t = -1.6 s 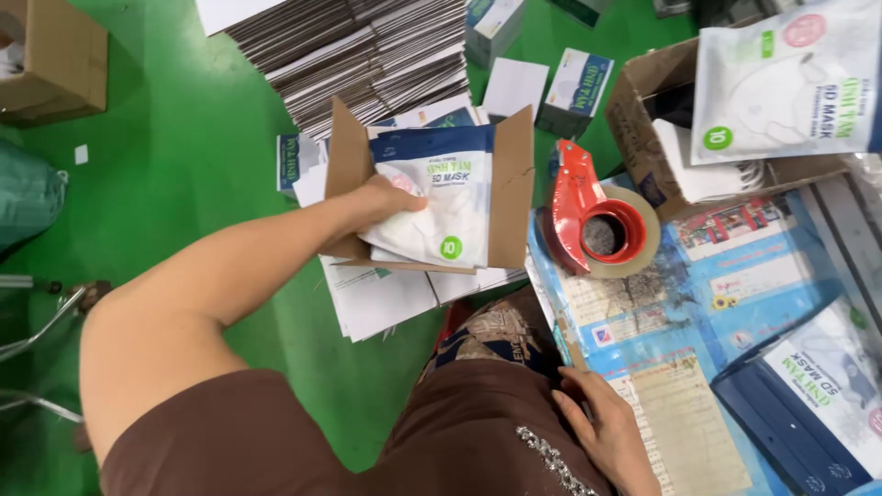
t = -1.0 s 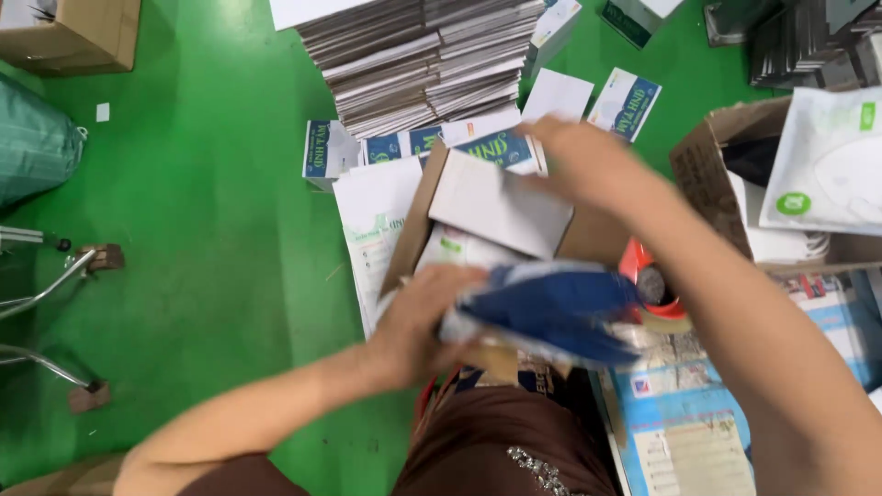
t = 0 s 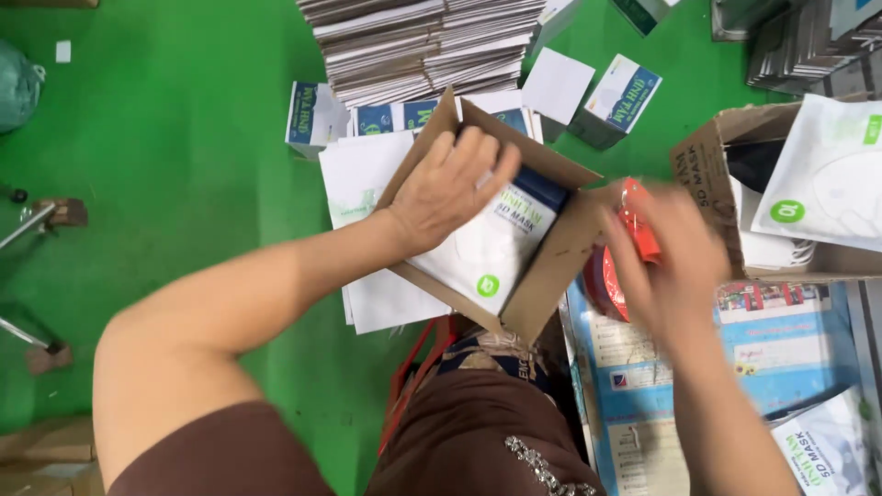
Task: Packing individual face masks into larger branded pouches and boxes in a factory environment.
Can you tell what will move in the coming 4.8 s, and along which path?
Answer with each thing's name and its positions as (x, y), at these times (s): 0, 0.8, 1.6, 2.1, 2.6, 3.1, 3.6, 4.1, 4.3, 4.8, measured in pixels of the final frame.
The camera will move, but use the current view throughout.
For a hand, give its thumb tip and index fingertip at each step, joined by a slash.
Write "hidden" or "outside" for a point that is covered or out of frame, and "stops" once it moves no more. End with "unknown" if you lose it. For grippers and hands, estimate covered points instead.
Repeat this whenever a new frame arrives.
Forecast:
white printed cardboard box: (482, 220) (440, 202) (472, 212) (469, 224) (467, 228) (462, 214) (466, 196) (436, 206) (442, 150) hidden
red tape dispenser: (623, 262) (623, 262) (644, 250) (491, 251) (495, 259) (486, 229) (543, 326) (566, 328) (639, 293) (651, 288)
white printed cardboard box: (379, 207) (379, 207) (379, 207) (379, 207) (379, 207) (379, 207) (379, 207) (379, 207) (379, 207) (443, 213)
left hand: (479, 194)/(506, 139) (432, 241)/(420, 197) (471, 155)/(426, 129) (456, 154)/(454, 134) (462, 151)/(469, 161) (441, 144)/(433, 126) (407, 173)/(411, 141) (395, 184)/(370, 187) (385, 129)/(392, 141) (453, 149)/(445, 116)
right hand: (608, 217)/(621, 191) (471, 270)/(489, 211) (655, 264)/(681, 244) (545, 273)/(555, 247) (537, 286)/(554, 249) (504, 238)/(531, 198) (582, 337)/(594, 290) (557, 308)/(568, 283) (599, 326)/(638, 284) (588, 325)/(626, 282)

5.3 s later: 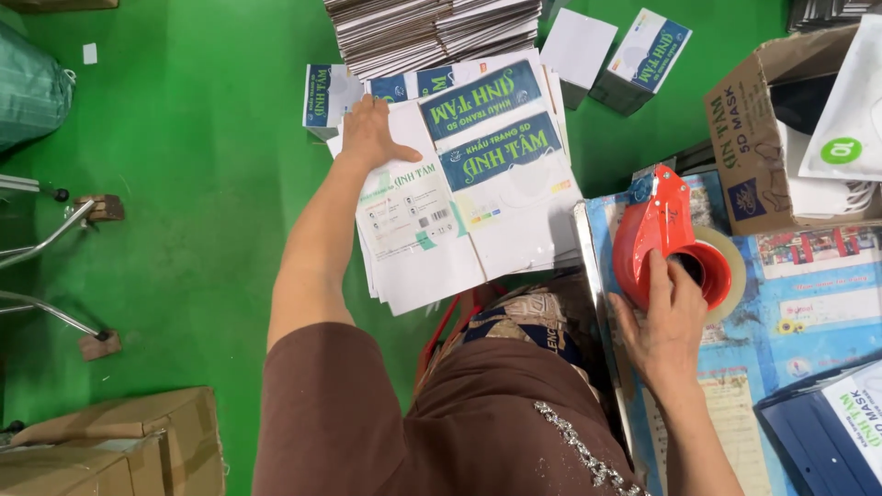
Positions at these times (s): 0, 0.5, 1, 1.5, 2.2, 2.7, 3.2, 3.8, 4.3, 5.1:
red tape dispenser: (671, 251) (699, 283) (699, 283) (699, 283) (699, 283) (699, 283) (699, 283) (686, 267) (699, 184) (568, 148)
white printed cardboard box: (455, 186) (432, 87) (465, 56) (619, 150) (563, 184) (504, 156) (463, 156) (483, 135) (503, 134) (491, 170)
left hand: (415, 166)/(381, 106) (357, 20)/(331, 7) outside (556, 217)/(556, 177) (421, 165)/(425, 121) (418, 121)/(474, 64) (462, 171)/(474, 118) (476, 66)/(436, 63) (479, 65)/(439, 86) (476, 32)/(487, 58)
right hand: (615, 299)/(655, 253) (621, 300)/(644, 271) (619, 315)/(639, 284) (619, 127)/(661, 79) (677, 184)/(690, 125) (654, 188)/(657, 130) (524, 209)/(539, 132) (591, 283)/(642, 240) (744, 222)/(724, 208) (619, 182)/(613, 158)

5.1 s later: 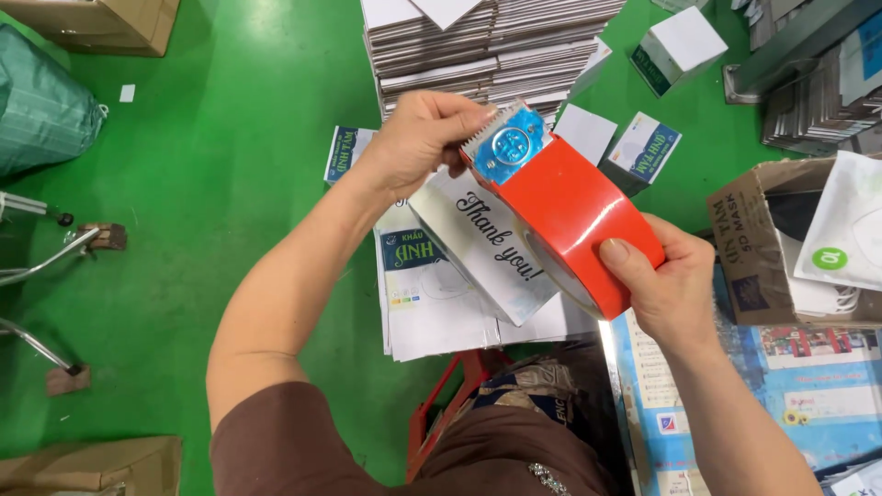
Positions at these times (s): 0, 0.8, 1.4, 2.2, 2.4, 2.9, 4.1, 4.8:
red tape dispenser: (565, 214) (532, 192) (601, 288) (604, 259) stops
white printed cardboard box: (493, 227) (487, 232) (466, 187) (461, 265) (414, 249) (454, 181) stops
left hand: (485, 112)/(493, 133) (451, 187)/(459, 159) (432, 159)/(423, 166) (319, 139)/(333, 138) (306, 150)/(315, 143) (501, 297)/(505, 283) (688, 458)/(707, 474) (766, 463)/(805, 475)
right hand: (607, 244)/(601, 223) (542, 172)/(550, 159) (555, 320)/(582, 277) (530, 326)/(547, 283) (454, 331)/(432, 299) outside outside outside

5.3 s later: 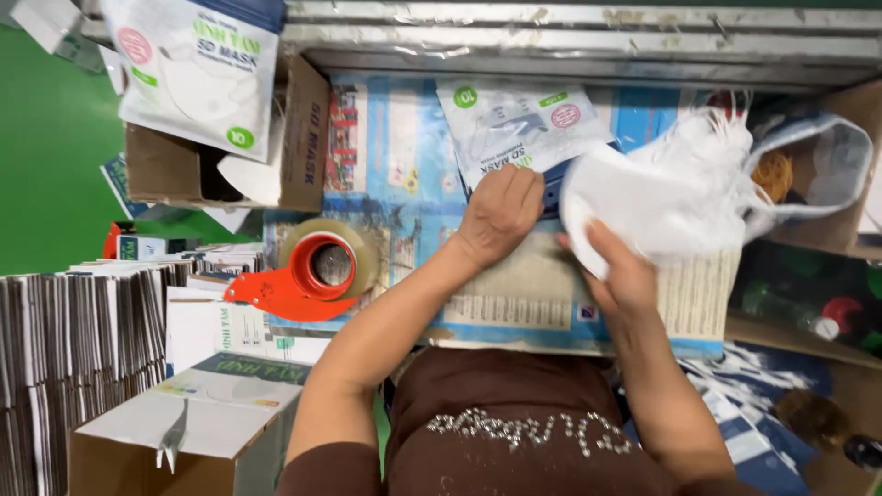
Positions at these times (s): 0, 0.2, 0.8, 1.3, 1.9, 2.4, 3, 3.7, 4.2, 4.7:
stack of white face masks: (655, 207) (603, 234) (588, 276) hidden hidden hidden hidden hidden hidden hidden
white and blue mask pouch: (531, 138) (508, 152) (531, 248) (558, 308) (552, 297) (529, 295) (417, 155) (378, 152) stops
stack of white face masks: hidden hidden hidden hidden hidden hidden hidden outside (439, 301) (543, 355)
left hand: (533, 204)/(533, 193) (523, 193)/(521, 186) (576, 291)/(571, 266) (598, 327)/(611, 267) (572, 308)/(566, 292) (544, 274)/(537, 262) (394, 168)/(381, 137) (392, 182)/(359, 138) (515, 241)/(515, 200) (500, 348)/(540, 272)
right hand: (591, 237)/(590, 212) (557, 239)/(557, 216) (568, 279)/(573, 242) (608, 316)/(593, 302) (602, 285)/(600, 269) (576, 286)/(574, 263) (565, 159)/(576, 107) outside (572, 260)/(580, 167) (584, 298)/(595, 244)

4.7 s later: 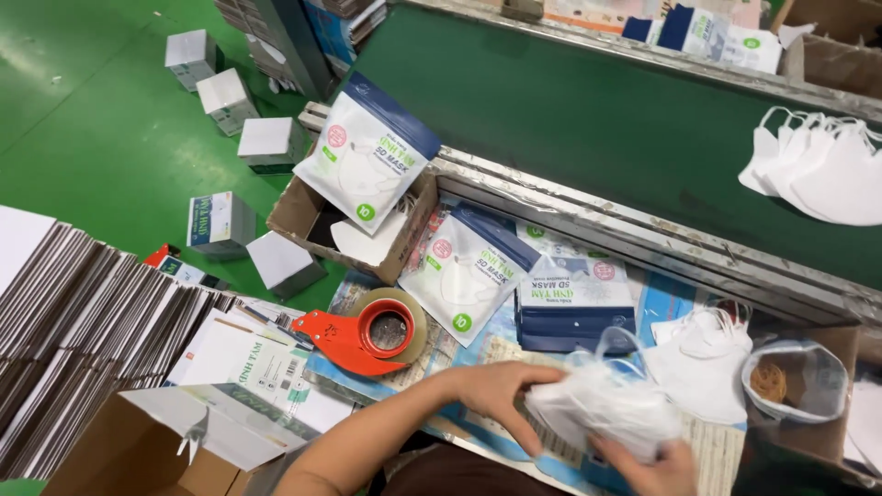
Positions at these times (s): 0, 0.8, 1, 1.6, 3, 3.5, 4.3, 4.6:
stack of white face masks: (606, 406) (581, 438) (590, 452) (691, 406) (637, 432) hidden hidden hidden
white and blue mask pouch: (576, 292) (576, 292) (576, 292) (630, 263) (611, 326) (616, 425) (591, 430) (578, 410)
left hand: (534, 440)/(578, 391) (562, 461)/(587, 427) (562, 455)/(590, 432) (564, 348)/(574, 333) (627, 404)/(632, 374) (647, 484)/(655, 425) (623, 440)/(614, 427) (611, 407)/(597, 396)
right hand: (600, 444)/(617, 398) (581, 423)/(590, 392) (587, 429)/(587, 395) (628, 404)/(626, 387) (611, 443)/(619, 418) (655, 453)/(647, 439) (622, 450)/(626, 422) (620, 446)/(626, 421)

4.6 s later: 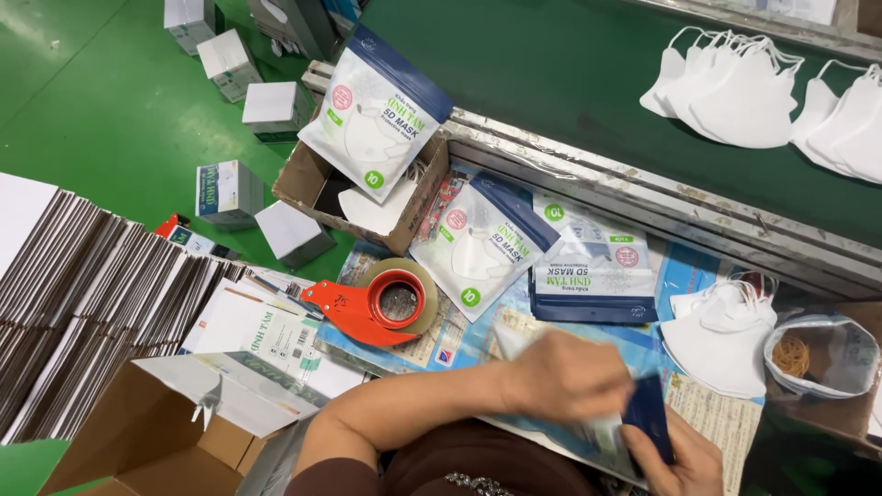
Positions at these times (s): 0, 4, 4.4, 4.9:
white and blue mask pouch: (593, 400) (514, 274) stops
stack of white face masks: (724, 92) hidden (719, 407) (750, 382)
white and blue mask pouch: (593, 265) (640, 289) (632, 280) (636, 290)
left hand: (629, 393)/(613, 381) (648, 343)/(654, 320) (627, 334)/(623, 328) (644, 346)/(643, 340)

